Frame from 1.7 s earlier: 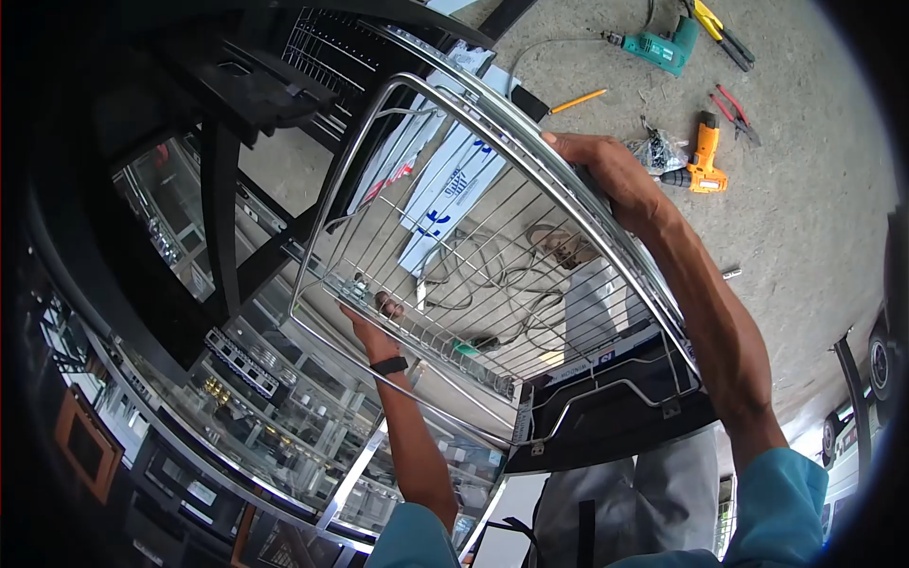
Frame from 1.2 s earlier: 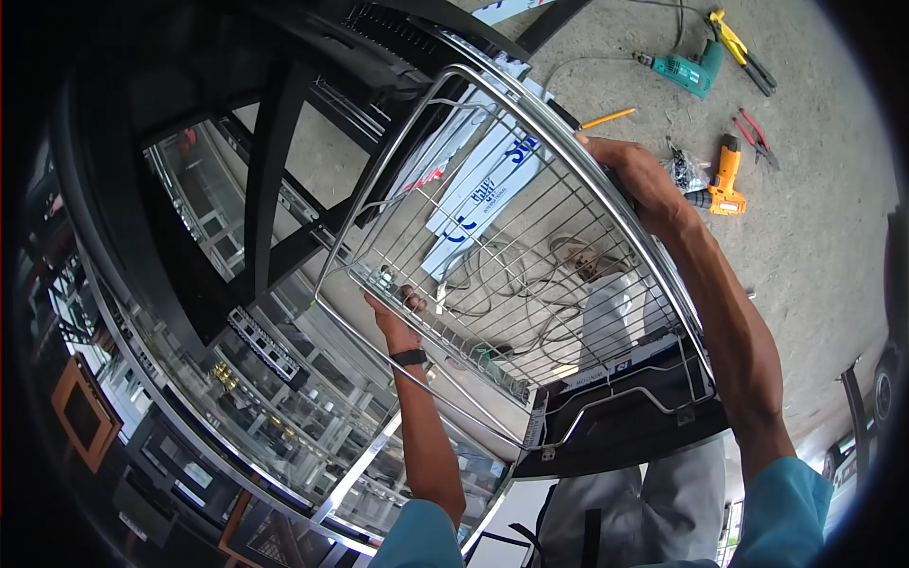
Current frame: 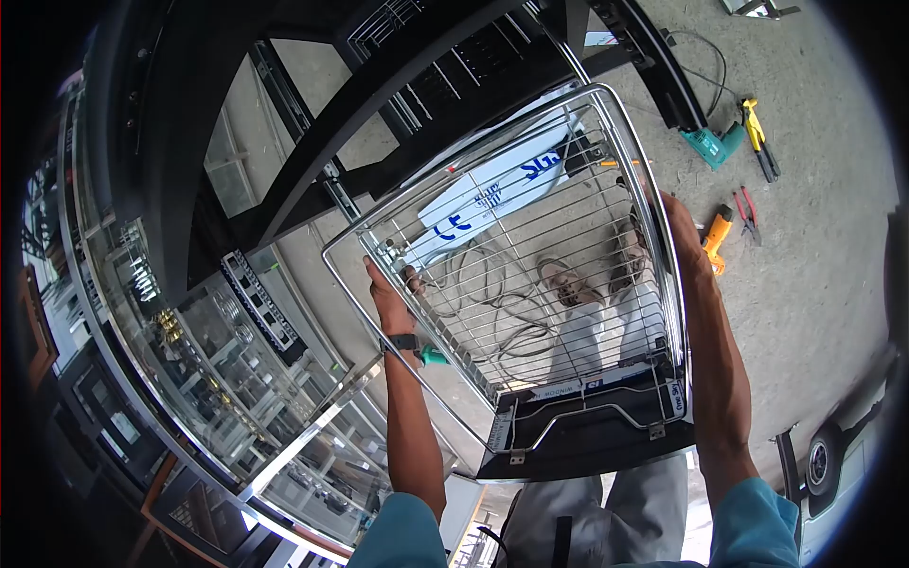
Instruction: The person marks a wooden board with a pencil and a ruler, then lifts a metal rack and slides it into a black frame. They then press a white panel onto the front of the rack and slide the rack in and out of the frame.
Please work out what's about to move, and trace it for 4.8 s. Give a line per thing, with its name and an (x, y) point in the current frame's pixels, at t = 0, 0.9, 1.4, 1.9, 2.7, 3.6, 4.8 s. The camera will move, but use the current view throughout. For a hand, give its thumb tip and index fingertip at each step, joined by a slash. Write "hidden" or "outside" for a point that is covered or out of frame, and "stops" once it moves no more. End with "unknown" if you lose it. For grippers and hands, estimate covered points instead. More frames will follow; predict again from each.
chrome wire rack with black front panel: (528, 277) (512, 295) (518, 282) (529, 275) stops
right hand: (648, 180)/(634, 205) (635, 177)/(621, 202) (633, 176)/(617, 187) (636, 178)/(620, 186) (643, 181)/(625, 191) stops

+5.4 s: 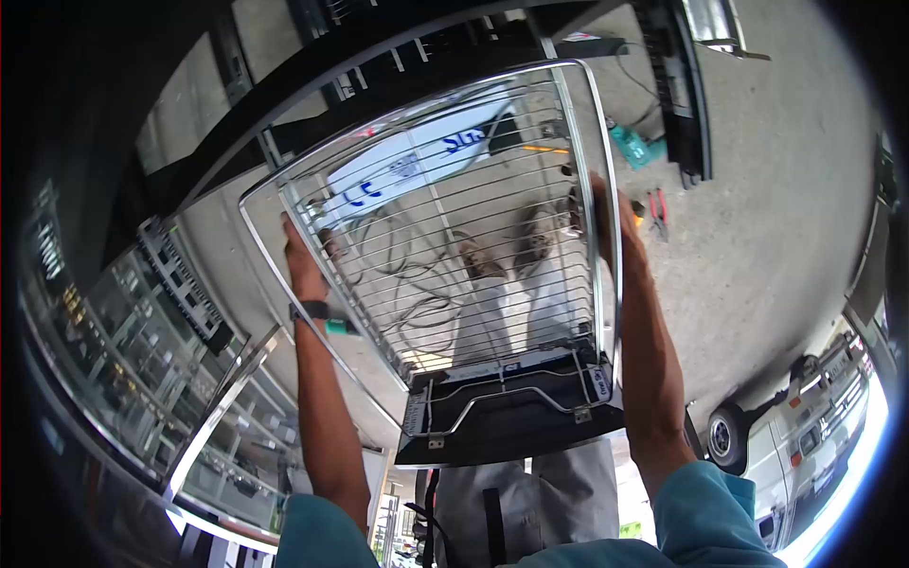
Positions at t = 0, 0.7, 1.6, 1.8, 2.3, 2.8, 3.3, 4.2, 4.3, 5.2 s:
left hand: (285, 220)/(318, 219) (276, 221)/(317, 231) (278, 222)/(317, 225) (276, 224)/(314, 228) (277, 224)/(314, 224) (258, 203)/(304, 194) (279, 168)/(289, 174) (273, 162)/(258, 162) (275, 162)/(261, 165) (282, 157)/(262, 160)
right hand: (586, 176)/(565, 183) (583, 170)/(565, 165) (583, 174)/(564, 166) (582, 169)/(565, 165) (589, 175)/(576, 164) (579, 172)/(562, 163) (582, 174)/(566, 164) (580, 173)/(562, 167) (583, 180)/(563, 172) (584, 183)/(571, 170)

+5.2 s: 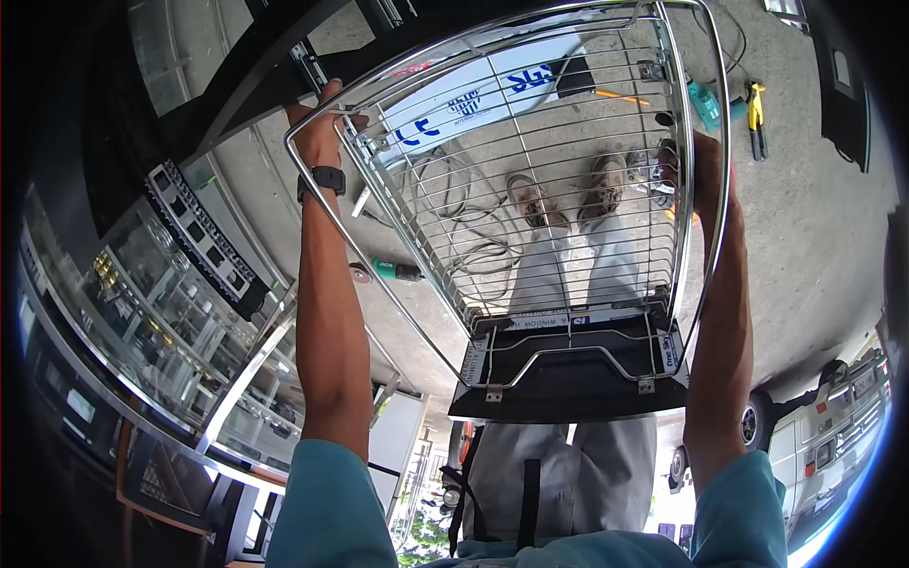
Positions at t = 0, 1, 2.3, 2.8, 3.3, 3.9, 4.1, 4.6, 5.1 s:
chrome wire rack with black front panel: (534, 199) (563, 192) (556, 190) (548, 203) (538, 211) (547, 190) (538, 185) (542, 196) (537, 208)
left hand: (338, 82)/(312, 89) (341, 78)/(328, 86) (328, 83)/(333, 84) (331, 74)/(318, 79) (317, 98)/(331, 91) (326, 184)/(377, 166) (333, 188)/(372, 168) (371, 205)/(381, 182) (386, 201)/(399, 186)
right hand: (676, 133)/(660, 119) (701, 140)/(678, 135) (691, 119)/(678, 133) (699, 124)/(671, 116) (689, 120)/(670, 110) (706, 93)/(675, 107) (705, 94)/(674, 107) (707, 105)/(664, 104) (696, 99)/(669, 120)

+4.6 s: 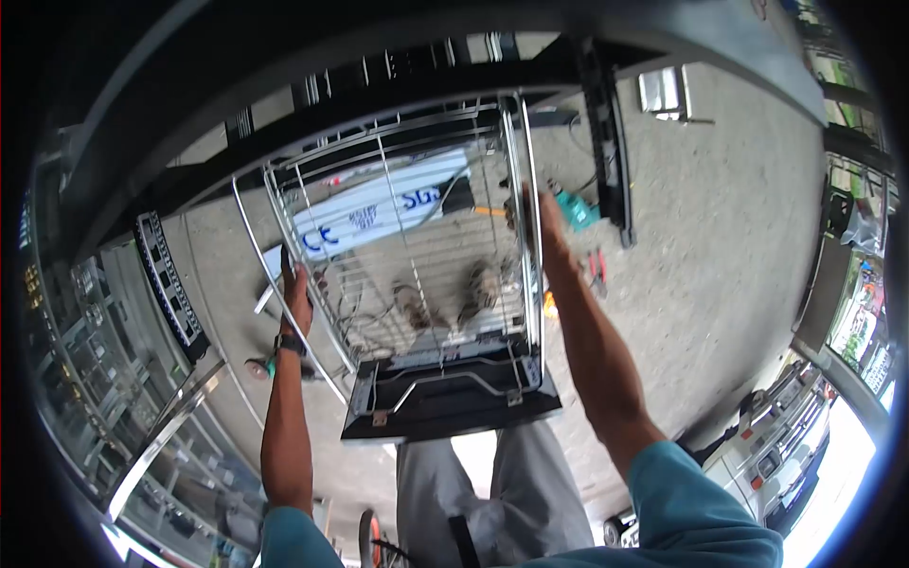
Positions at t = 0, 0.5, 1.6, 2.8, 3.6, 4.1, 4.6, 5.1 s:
chrome wire rack with black front panel: (415, 263) (412, 274) (433, 308) (432, 328) (425, 292) (418, 283) (417, 278) (416, 275)
left hand: (291, 264)/(298, 254) (302, 266)/(310, 261) (279, 292)/(298, 278) (319, 328)/(339, 310) (246, 164)/(270, 135) (290, 165)/(298, 167) (278, 198)/(293, 186) (275, 195)/(296, 186)
right hand: (531, 185)/(504, 192) (520, 181)/(507, 203) (500, 232)/(488, 218) (526, 248)/(510, 222) (516, 244)/(506, 230) (534, 218)/(519, 206) (508, 156)/(496, 159) (507, 121)/(493, 137)

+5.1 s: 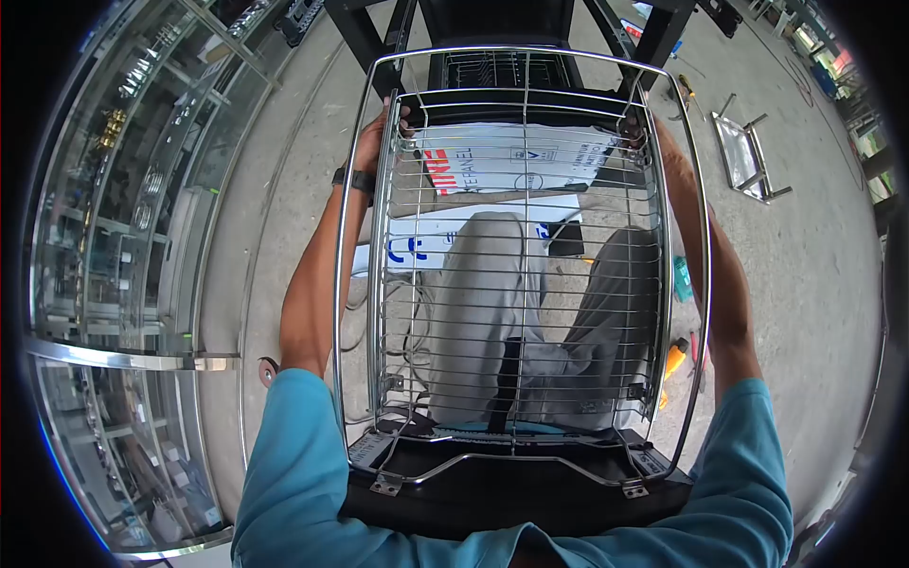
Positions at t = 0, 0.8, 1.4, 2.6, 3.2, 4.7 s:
chrome wire rack with black front panel: (518, 277) (523, 276) (517, 279) (516, 283) (519, 289) (500, 270)

